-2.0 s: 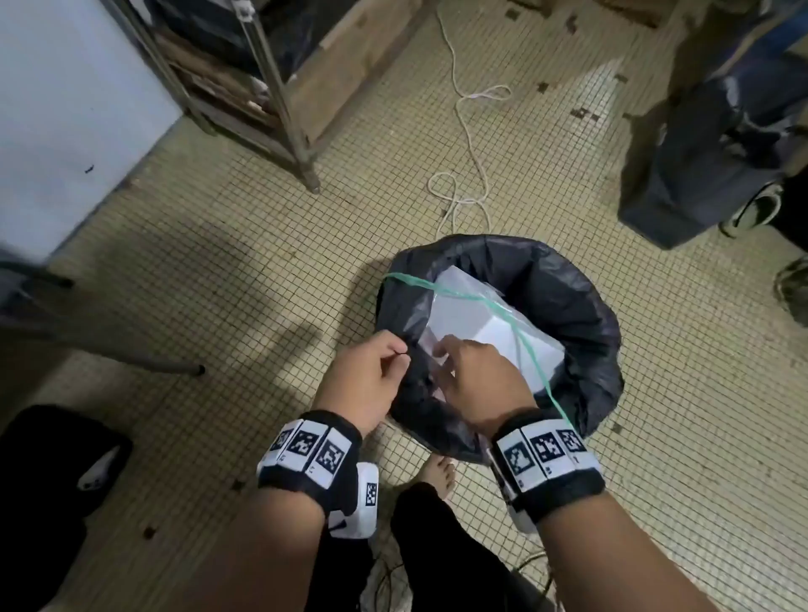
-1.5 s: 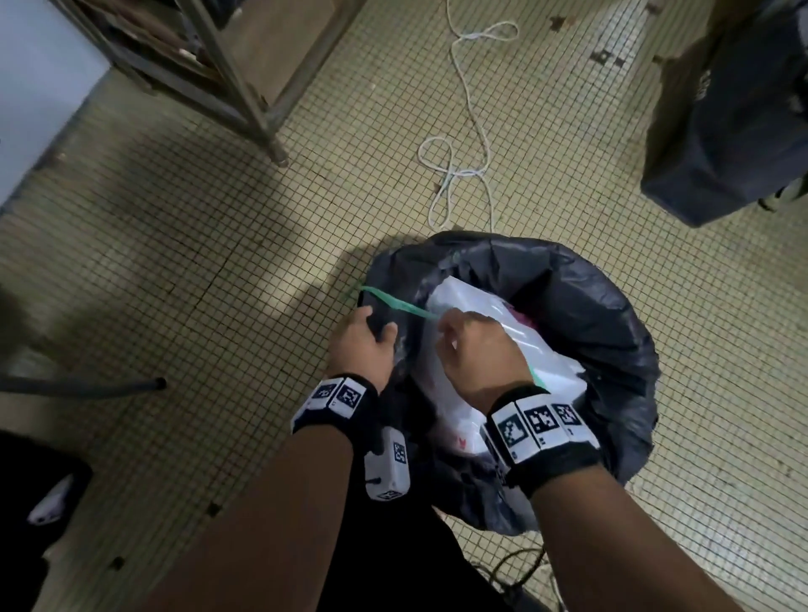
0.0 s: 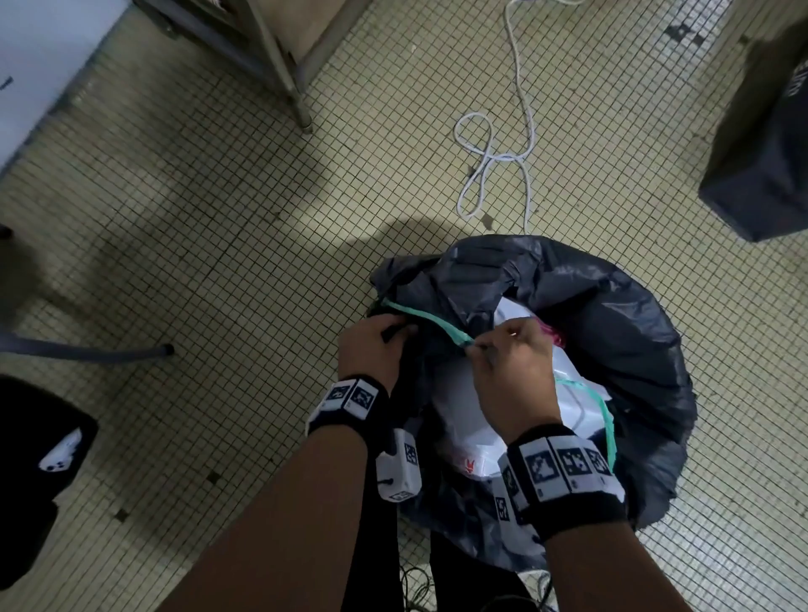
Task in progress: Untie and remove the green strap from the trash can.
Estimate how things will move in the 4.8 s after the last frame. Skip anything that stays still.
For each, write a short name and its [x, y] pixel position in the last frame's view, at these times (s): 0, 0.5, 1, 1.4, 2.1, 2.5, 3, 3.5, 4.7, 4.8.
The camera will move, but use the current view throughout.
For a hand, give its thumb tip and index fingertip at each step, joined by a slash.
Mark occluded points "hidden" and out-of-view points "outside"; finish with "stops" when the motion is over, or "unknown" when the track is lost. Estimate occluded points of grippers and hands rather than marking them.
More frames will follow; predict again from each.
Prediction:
green plastic strap: [465, 339] [398, 312] [403, 316] [535, 369] [410, 322] [417, 359] [466, 423] [498, 428] [623, 485] [631, 500]
black trash bag: [537, 391] [525, 389] [525, 387] [537, 392] [522, 388] [494, 398] [489, 398] [516, 396] [562, 415] [561, 417]
left hand: [410, 325]/[410, 319] [403, 349]/[405, 340] [412, 356]/[414, 346] [414, 296]/[393, 278] [367, 299]/[359, 297] [337, 302]/[327, 280] [378, 240]/[379, 248] [404, 265]/[402, 266] [670, 294]/[662, 224] [700, 295]/[689, 242]
right hand: [476, 348]/[474, 346] [403, 308]/[407, 267] [412, 305]/[409, 301] [433, 314]/[434, 312] [421, 288]/[410, 280] [374, 273]/[366, 277] [398, 238]/[396, 232] [496, 208]/[496, 212] [704, 268]/[690, 272] [724, 283]/[709, 281]

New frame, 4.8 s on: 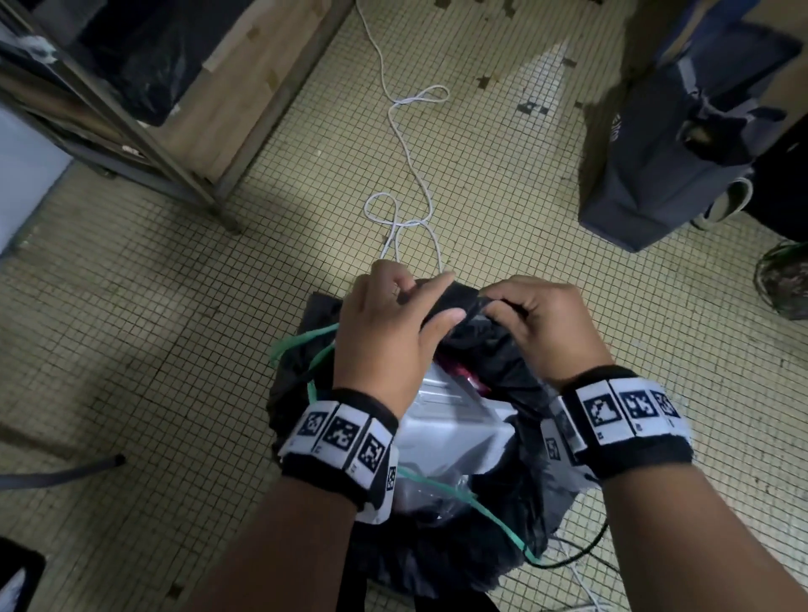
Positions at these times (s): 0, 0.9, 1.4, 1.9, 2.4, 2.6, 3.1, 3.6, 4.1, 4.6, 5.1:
green plastic strap: [423, 481] [443, 483] [411, 384] [416, 380] [454, 390] [471, 399] [439, 369] [468, 402] [502, 402] [450, 377] [506, 421]
black trash bag: [436, 435] [464, 438] [498, 449] [488, 436] [520, 443] [530, 453] [512, 449] [518, 449] [529, 454] [472, 422] [520, 428]
left hand: [453, 314]/[442, 278] [465, 345]/[457, 307] [575, 360]/[573, 368] [570, 346]/[560, 345] [643, 402]/[636, 357] [672, 437]/[660, 403] [600, 359]/[598, 343] [685, 492]/[694, 439] [680, 450]/[674, 442] [595, 423]/[608, 387] [672, 524]/[712, 505]
right hand: [481, 302]/[474, 302] [556, 335]/[565, 356] [594, 370]/[586, 374] [588, 371]/[577, 368] [670, 393]/[656, 383] [688, 413]/[671, 405] [648, 448]/[644, 449] [697, 466]/[686, 456] [654, 488]/[666, 474] [626, 504]/[625, 498] [715, 537]/[707, 528]

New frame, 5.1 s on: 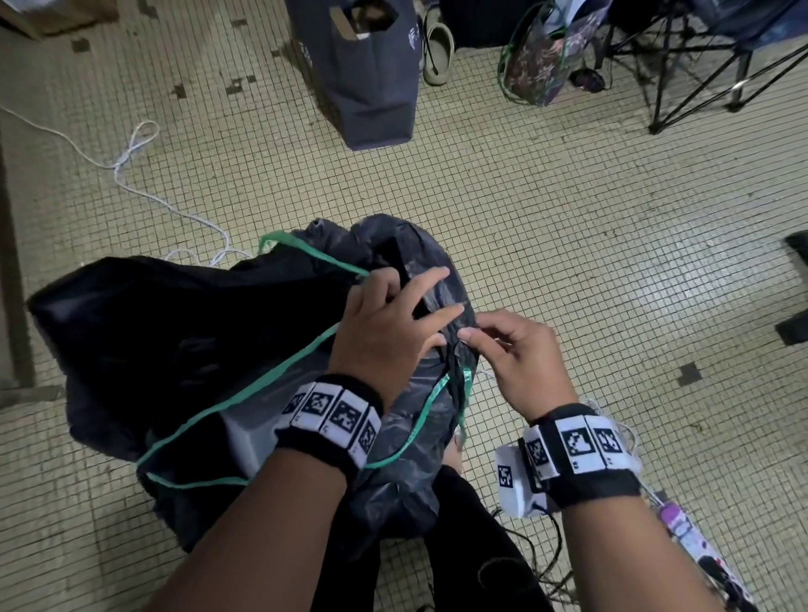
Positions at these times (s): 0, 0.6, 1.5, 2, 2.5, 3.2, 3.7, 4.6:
green plastic strap: [259, 384] [252, 370] [211, 459] outside outside outside outside outside
black trash bag: [278, 379] [271, 380] [199, 453] [136, 512] [87, 575] [52, 594] [147, 516] outside
left hand: [440, 346]/[450, 311] [435, 324]/[426, 322] [325, 510]/[332, 519] [160, 592]/[204, 596] outside outside outside outside
right hand: [465, 331]/[460, 328] [443, 361]/[453, 356] [259, 412]/[271, 403] [127, 576]/[119, 537] outside/[15, 598] outside outside outside

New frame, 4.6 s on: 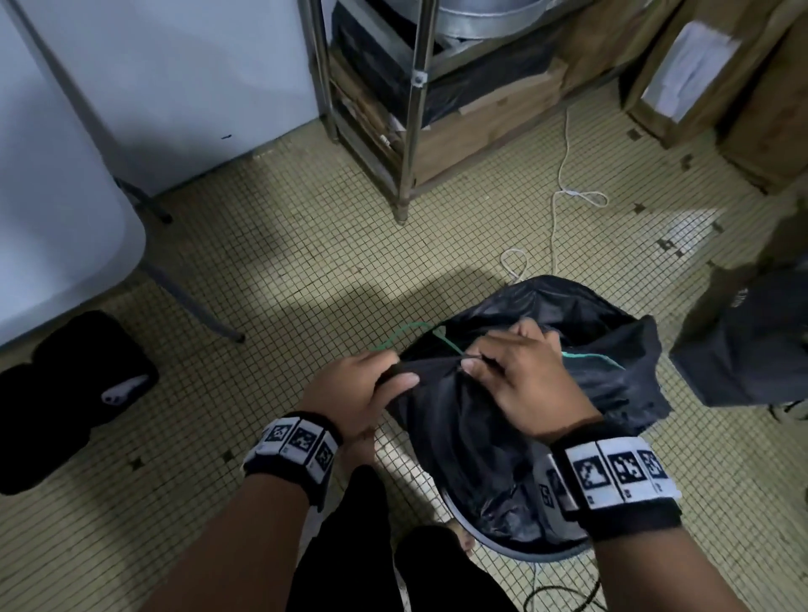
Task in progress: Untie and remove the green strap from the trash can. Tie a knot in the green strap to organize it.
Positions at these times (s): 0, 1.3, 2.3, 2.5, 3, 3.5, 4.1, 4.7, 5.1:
green plastic strap: [441, 333] [627, 343] [619, 269] [656, 299] [598, 264] [590, 138] outside outside outside
black trash bag: [518, 410] [586, 449] [627, 437] [618, 433] [627, 437] [653, 432] outside outside outside
left hand: [413, 373]/[385, 386] [472, 306]/[480, 296] [514, 230]/[479, 249] [539, 243]/[502, 262] [512, 217]/[475, 226] outside/[790, 2] unknown
right hand: [462, 359]/[469, 369] [579, 324]/[581, 322] [649, 332]/[626, 308] [590, 296]/[578, 281] [624, 310]/[632, 334] [669, 229]/[665, 189] outside unknown

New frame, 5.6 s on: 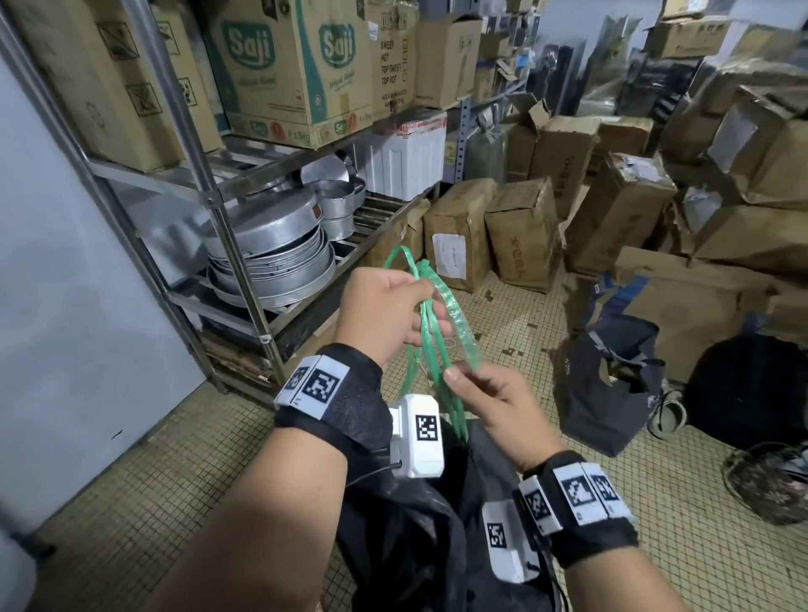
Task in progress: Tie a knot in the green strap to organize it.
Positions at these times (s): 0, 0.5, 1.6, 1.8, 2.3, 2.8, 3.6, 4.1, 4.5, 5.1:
green plastic strap: [436, 334] [451, 361] [449, 351] [445, 349] [463, 336] [489, 322] [489, 338] [479, 325] [487, 329] [514, 346]
black trash bag: [442, 530] [450, 536] [412, 512] [403, 508] [435, 490] [484, 485] [483, 487] [472, 490] [479, 487] [479, 481]
left hand: [431, 286]/[439, 300] [428, 305]/[435, 321] [437, 256]/[450, 264] [435, 252]/[451, 250] [454, 231]/[470, 230] [510, 252]/[525, 236] [464, 270]/[472, 266] [466, 259]/[471, 244] [499, 279]/[508, 269] [510, 297]/[525, 284]
right hand: [450, 374]/[436, 387] [461, 351]/[450, 357] [500, 234]/[489, 252] [499, 229]/[489, 247] [517, 190]/[509, 213] [529, 246]/[515, 265] [551, 272]/[535, 289] [520, 256]/[502, 268] [518, 277]/[510, 288] [496, 315]/[510, 316]

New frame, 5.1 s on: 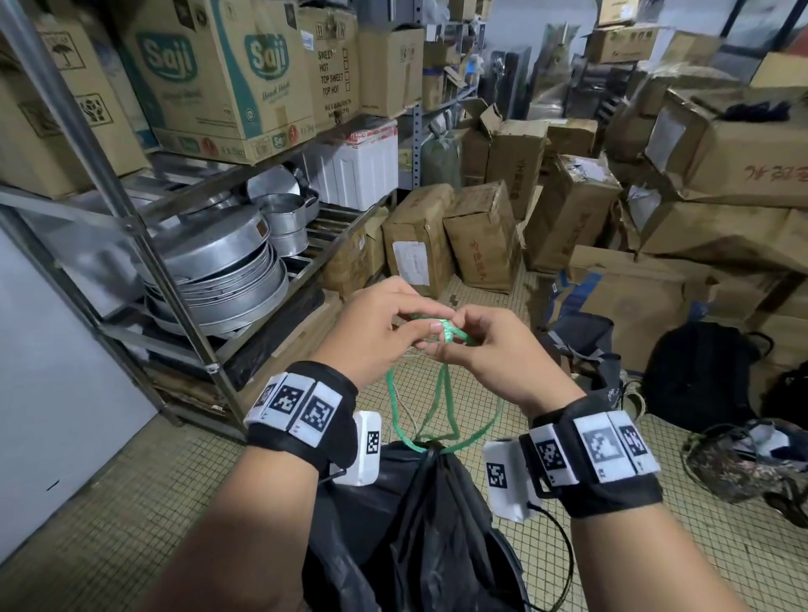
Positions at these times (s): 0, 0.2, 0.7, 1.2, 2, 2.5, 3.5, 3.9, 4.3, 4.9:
green plastic strap: [444, 379] [440, 375] [446, 365] [454, 368] [451, 383] [436, 333] [448, 369] [440, 370] [446, 383] [443, 390]
left hand: [438, 325]/[452, 310] [432, 325]/[441, 314] [412, 306]/[412, 305] [411, 303]/[413, 305] [418, 312]/[423, 313] [438, 332]/[432, 324] [428, 322]/[427, 330] [434, 341]/[429, 339] [428, 343]/[428, 348] [428, 365]/[421, 373]
right hand: [423, 347]/[440, 345] [429, 348]/[439, 349] [470, 305]/[486, 334] [496, 332]/[543, 350] [437, 343]/[447, 331] [448, 325]/[452, 331] [439, 322]/[444, 327] [455, 328]/[454, 333] [433, 356]/[440, 366] [449, 364]/[444, 373]

